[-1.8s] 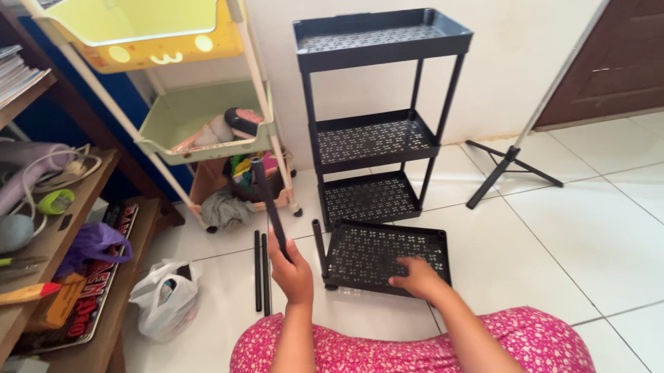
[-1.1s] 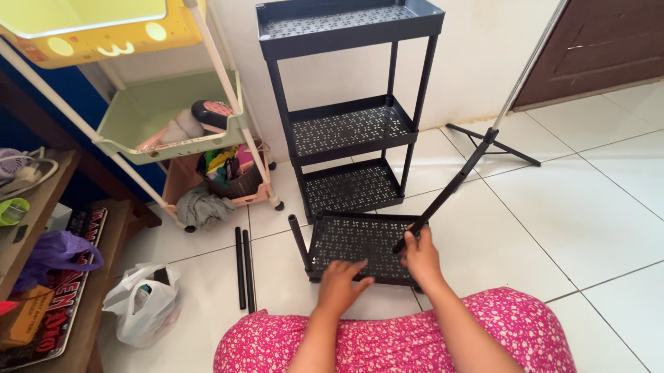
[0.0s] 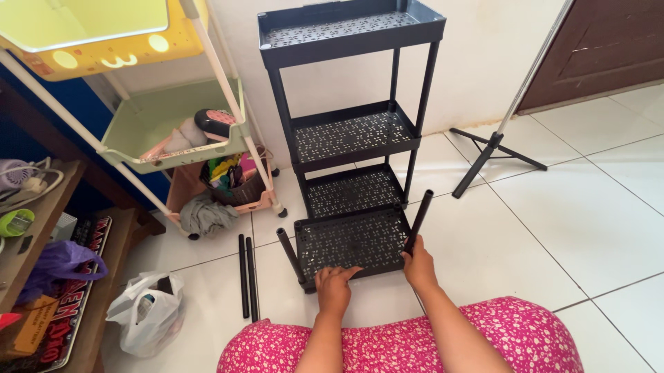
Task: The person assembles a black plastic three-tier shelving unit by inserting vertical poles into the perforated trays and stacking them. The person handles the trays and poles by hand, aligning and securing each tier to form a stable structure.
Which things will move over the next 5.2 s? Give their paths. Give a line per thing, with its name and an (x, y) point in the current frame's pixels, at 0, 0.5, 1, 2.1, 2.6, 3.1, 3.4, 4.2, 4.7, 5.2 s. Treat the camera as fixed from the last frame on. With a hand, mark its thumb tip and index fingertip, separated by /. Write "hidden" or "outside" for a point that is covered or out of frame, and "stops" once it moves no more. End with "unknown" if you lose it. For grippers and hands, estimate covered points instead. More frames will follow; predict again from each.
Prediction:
left hand: (341, 280)/(359, 268) (341, 279)/(355, 269) (340, 280)/(355, 269) (340, 280)/(355, 270) (340, 281)/(354, 270) (340, 281)/(354, 270) (340, 280)/(354, 270) (386, 241)/(380, 223) (434, 195)/(440, 196) (432, 193)/(438, 201)
right hand: (405, 253)/(409, 241) (408, 253)/(411, 243) (412, 253)/(415, 244) (415, 257)/(419, 246) (415, 258)/(419, 247) (415, 259)/(422, 245) (414, 259)/(422, 247) (414, 258)/(421, 245) stops

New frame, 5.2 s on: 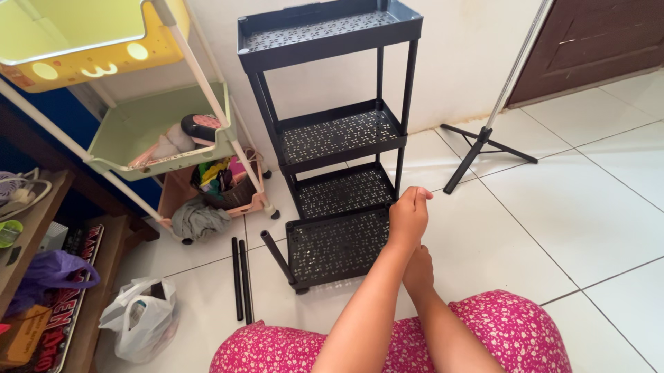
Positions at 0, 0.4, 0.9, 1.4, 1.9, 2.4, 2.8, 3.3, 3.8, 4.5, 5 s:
left hand: (422, 190)/(428, 197) (420, 188)/(425, 194) (422, 192)/(426, 198) (420, 193)/(425, 198) (399, 209)/(397, 196) (365, 278)/(366, 269) stops
right hand: (392, 251)/(410, 241) (390, 245)/(412, 239) (392, 229)/(399, 217) (391, 232)/(398, 219) (404, 222)/(406, 216) (404, 215)/(406, 221) (402, 212)/(405, 222) (402, 215)/(403, 226) (411, 216)/(416, 228) (415, 204)/(414, 205) (430, 198)/(421, 216)

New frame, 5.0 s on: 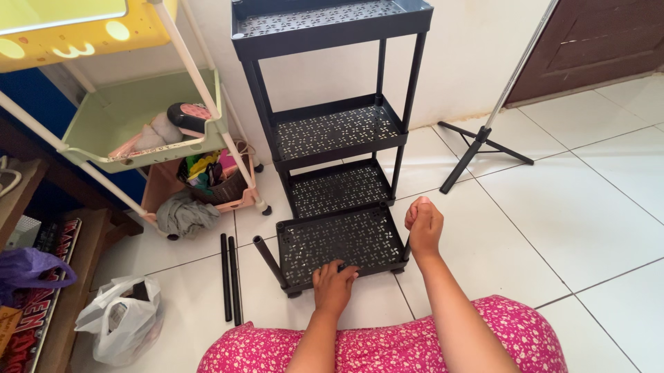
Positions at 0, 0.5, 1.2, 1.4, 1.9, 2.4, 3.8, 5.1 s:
left hand: (355, 275)/(356, 270) (355, 276)/(356, 271) (355, 275)/(356, 269) (355, 275)/(357, 269) (355, 275)/(356, 270) (354, 275)/(355, 270) (352, 276)/(353, 270) (265, 211)/(274, 222)
right hand: (426, 200)/(416, 218) (419, 201)/(419, 221) (424, 197)/(414, 204) (426, 198)/(411, 214) (425, 197)/(415, 216) stops

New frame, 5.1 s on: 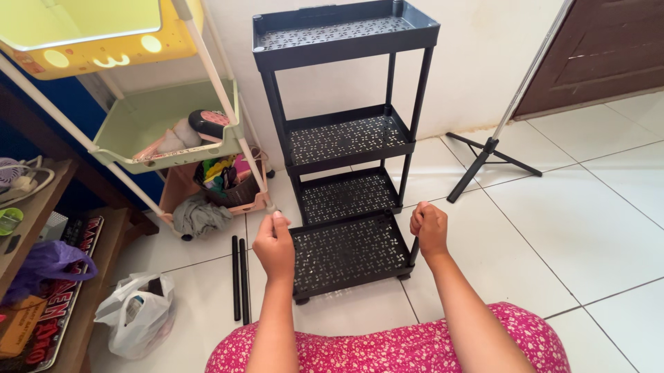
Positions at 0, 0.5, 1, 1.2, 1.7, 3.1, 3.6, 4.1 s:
black perforated tray with wheels: (349, 253) (349, 253) (349, 253) (349, 253) (349, 253) (349, 253) (352, 262) (375, 264)
black plastic pole: (418, 236) (416, 237) (403, 243) (392, 244) (370, 238) (341, 320) stops
black plastic pole: (283, 252) (287, 253) (282, 271) (282, 271) (282, 271) (282, 271) (299, 296) (364, 311)
black plastic pole: (244, 281) (244, 281) (244, 281) (244, 281) (242, 279) (242, 236) (247, 238) (259, 239)
left hand: (277, 214)/(286, 225) (287, 213)/(295, 236) (240, 226)/(257, 228) (241, 257)/(239, 258) (245, 291)/(241, 288) (255, 265)/(246, 265) (269, 271)/(259, 266) (277, 274)/(265, 264)
right hand: (425, 203)/(424, 223) (425, 204)/(423, 224) (428, 203)/(420, 221) (429, 203)/(417, 220) (431, 205)/(413, 213) (281, 275)/(282, 262) (285, 297)/(290, 288) (348, 291)/(359, 310)

